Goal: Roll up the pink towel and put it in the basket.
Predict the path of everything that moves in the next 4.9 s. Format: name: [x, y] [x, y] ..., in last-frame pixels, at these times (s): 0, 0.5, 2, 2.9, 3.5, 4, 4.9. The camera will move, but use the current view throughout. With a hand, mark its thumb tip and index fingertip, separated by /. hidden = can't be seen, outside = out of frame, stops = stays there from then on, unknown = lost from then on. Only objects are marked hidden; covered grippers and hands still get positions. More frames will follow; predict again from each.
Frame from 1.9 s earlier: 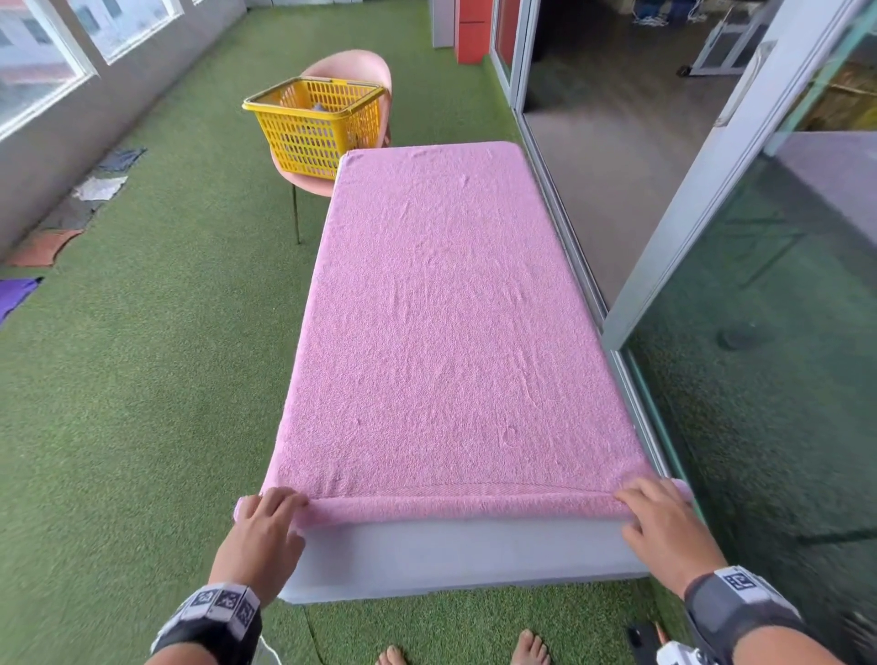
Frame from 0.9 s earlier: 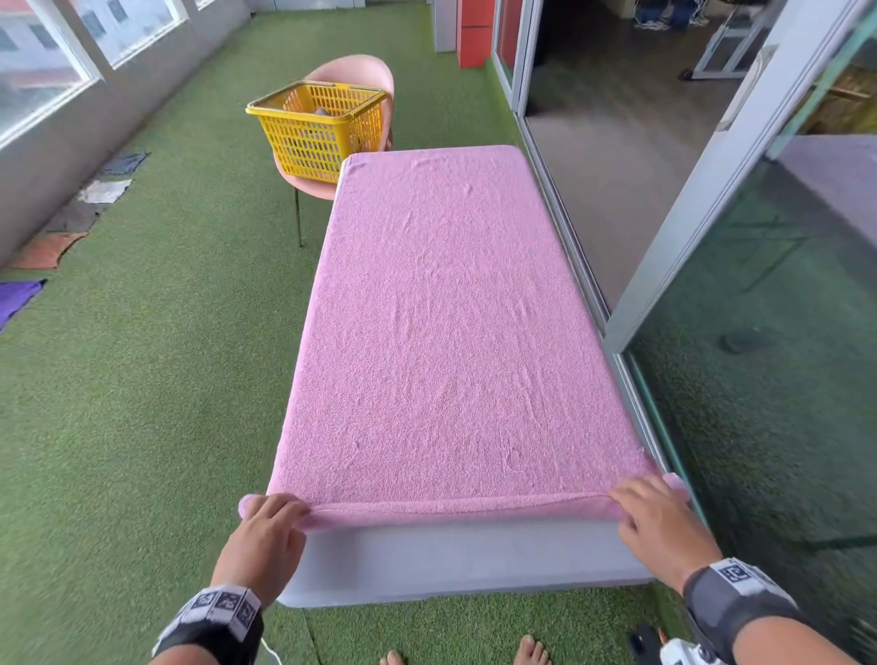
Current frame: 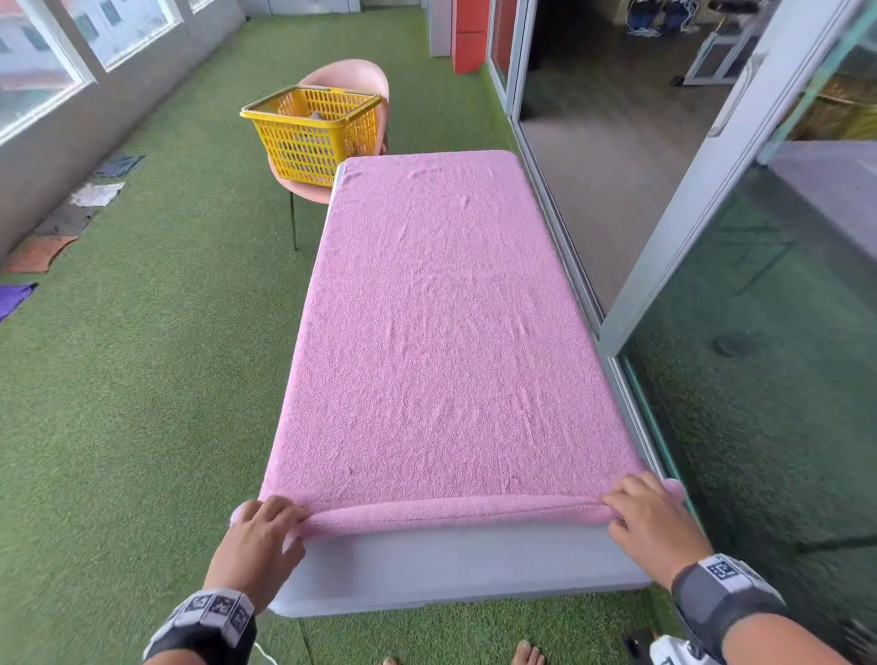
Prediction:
left hand: [296, 562]/[304, 530] [307, 540]/[295, 544] [304, 543]/[308, 528] [296, 545]/[308, 513] [305, 520]/[297, 525] [302, 552]/[303, 529] [305, 544]/[306, 530]
right hand: [618, 529]/[611, 526] [614, 513]/[640, 532] [617, 527]/[607, 523] [617, 518]/[595, 498] [602, 492]/[616, 508] [606, 511]/[598, 509] [602, 514]/[598, 512]

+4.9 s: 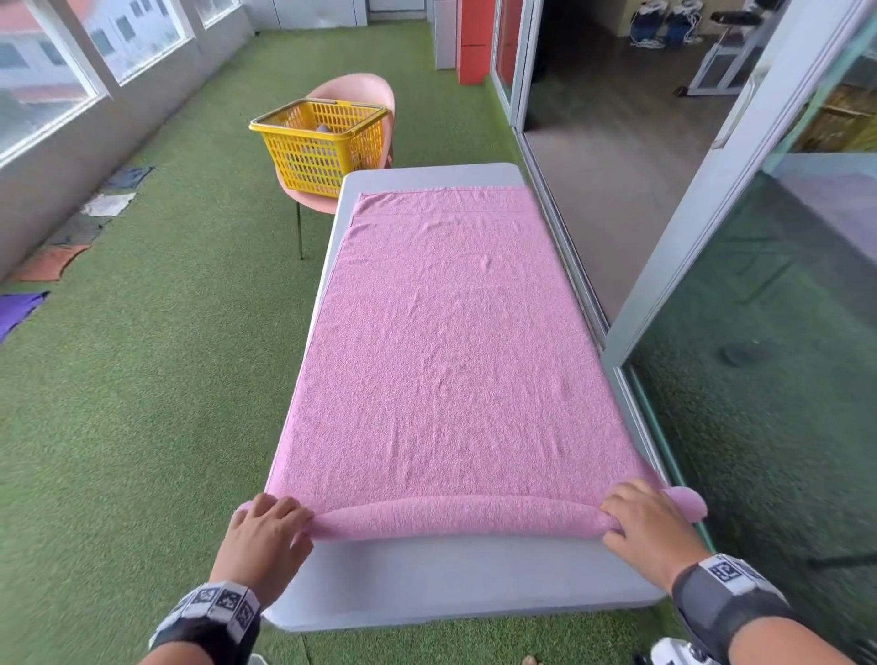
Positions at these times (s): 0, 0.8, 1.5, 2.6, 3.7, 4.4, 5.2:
large pink towel: [452, 363] [452, 367] [452, 374] [453, 379] [453, 403] [455, 394] [458, 417]
left hand: [308, 558]/[309, 543] [308, 555]/[315, 522] [304, 530]/[315, 513] [303, 561]/[308, 534] [309, 558]/[305, 565] [315, 543]/[315, 511] [311, 518]/[307, 513]
right hand: [608, 530]/[604, 527] [619, 524]/[599, 500] [611, 509]/[596, 492] [614, 509]/[590, 480] [606, 520]/[590, 501] [611, 504]/[595, 491] [611, 516]/[629, 543]

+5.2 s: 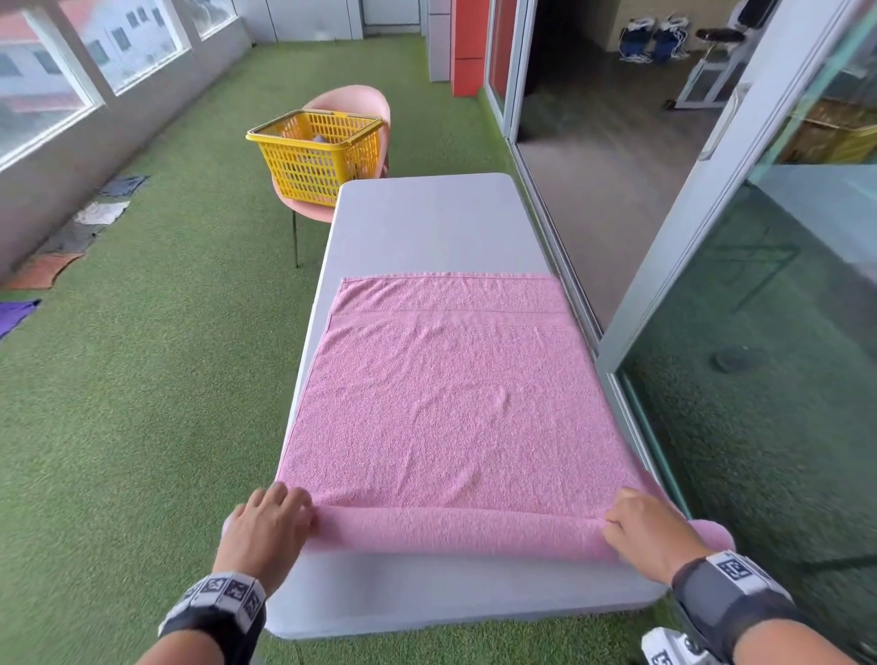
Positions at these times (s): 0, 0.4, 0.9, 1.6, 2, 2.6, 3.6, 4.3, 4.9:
large pink towel: [455, 422] [457, 414] [454, 437] [460, 444] [457, 443] [462, 448] [462, 460] [460, 479] [465, 475]
left hand: [309, 525]/[305, 520] [310, 565]/[315, 519] [297, 572]/[293, 581] [302, 540]/[314, 536] [322, 569]/[318, 568] [331, 567]/[331, 525] [330, 539]/[335, 528] [327, 555]/[329, 560] [331, 516]/[334, 517]
right hand: [607, 520]/[625, 546] [612, 520]/[598, 502] [601, 526]/[580, 497] [601, 525]/[591, 526] [603, 543]/[584, 505] [604, 528]/[582, 500] [600, 515]/[589, 506] [591, 516]/[588, 520] [599, 502]/[591, 511]

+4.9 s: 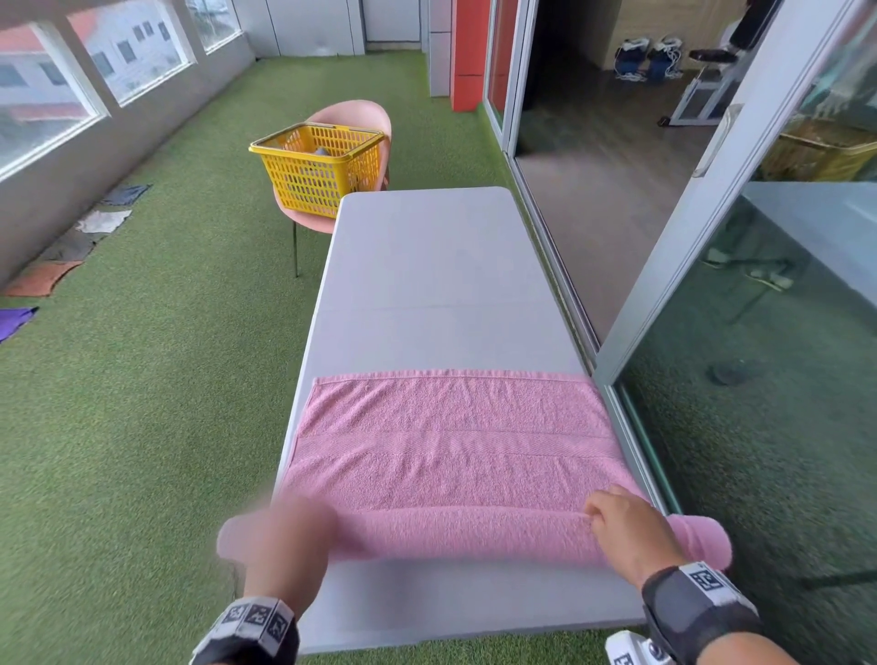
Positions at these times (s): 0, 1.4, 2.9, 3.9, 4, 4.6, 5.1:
large pink towel: [463, 487] [464, 503] [461, 515] [464, 506] [465, 505] [464, 477] [447, 429]
left hand: [329, 529]/[332, 529] [341, 540]/[339, 525] [341, 582]/[338, 549] [338, 574]/[346, 527] [341, 550]/[343, 529] [335, 499]/[347, 470] [375, 492]/[357, 451]
right hand: [598, 515]/[589, 524] [594, 519]/[589, 520] [586, 540]/[571, 500] [603, 542]/[582, 497] [600, 529]/[583, 497] [598, 496]/[580, 457] [538, 493]/[553, 478]

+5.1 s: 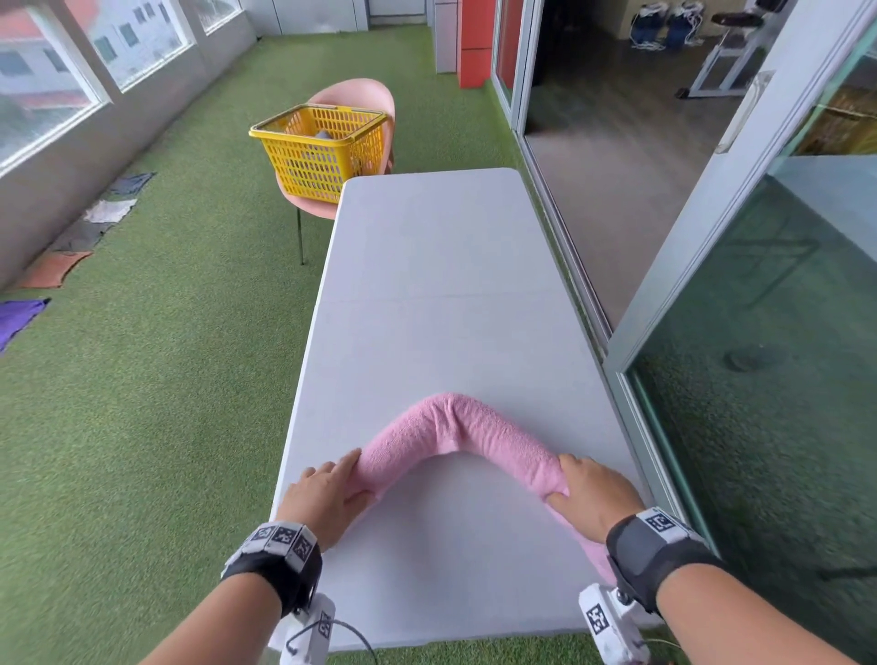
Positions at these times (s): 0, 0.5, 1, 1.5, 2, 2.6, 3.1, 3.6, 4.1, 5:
large pink towel: [452, 425] [462, 480] [469, 493] [458, 497] [338, 493] [172, 465] [73, 396] [46, 293] [164, 183] [303, 109]
left hand: [378, 491]/[360, 448] [417, 508]/[458, 488] [439, 535]/[456, 464] [424, 539]/[413, 460] [304, 539]/[295, 468] [148, 505]/[145, 435] [48, 424]/[59, 370] [29, 312]/[46, 274] [150, 198]/[160, 173] [289, 116]/[302, 107]
right hand: [546, 492]/[563, 476] [449, 519]/[498, 433] [487, 526]/[463, 451] [497, 540]/[487, 454] [386, 516]/[376, 452] [216, 481]/[222, 419] [104, 412]/[129, 358] [75, 309]/[100, 273] [184, 197]/[200, 176] [312, 115]/[326, 110]

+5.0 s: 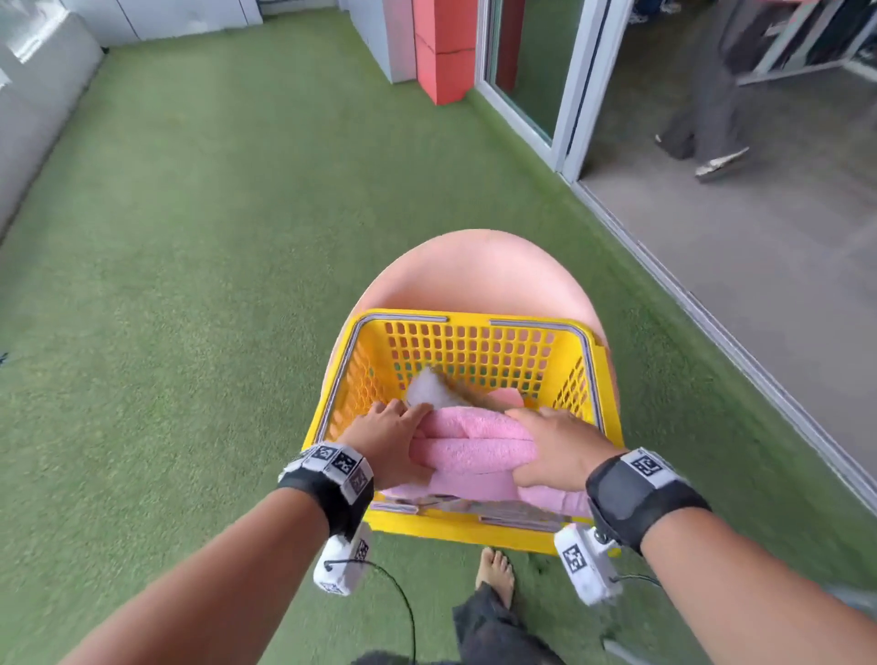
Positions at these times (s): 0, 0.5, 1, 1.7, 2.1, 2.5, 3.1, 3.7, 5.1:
gray rolled towel: [432, 389] [432, 389] [432, 389] [463, 399] [471, 399] [477, 388] [471, 417] [469, 471] [469, 471]
brown rolled towel: [476, 396] [476, 396] [476, 396] [476, 396] [451, 385] [448, 383] [442, 379] [453, 387] [467, 381]
left hand: [430, 476]/[428, 402] [428, 472]/[432, 440] [440, 405]/[439, 404] [417, 431]/[414, 402] [419, 394]/[417, 396] [417, 356]/[422, 388] [432, 391]/[432, 401] [436, 413]/[434, 423] [464, 392]/[460, 378]
right hand: [515, 477]/[506, 408] [500, 481]/[496, 451] [488, 433]/[499, 426] [470, 427]/[463, 401] [480, 421]/[472, 400] [474, 408]/[462, 373] [450, 439]/[448, 392] [464, 420]/[475, 431] [461, 422]/[465, 387]

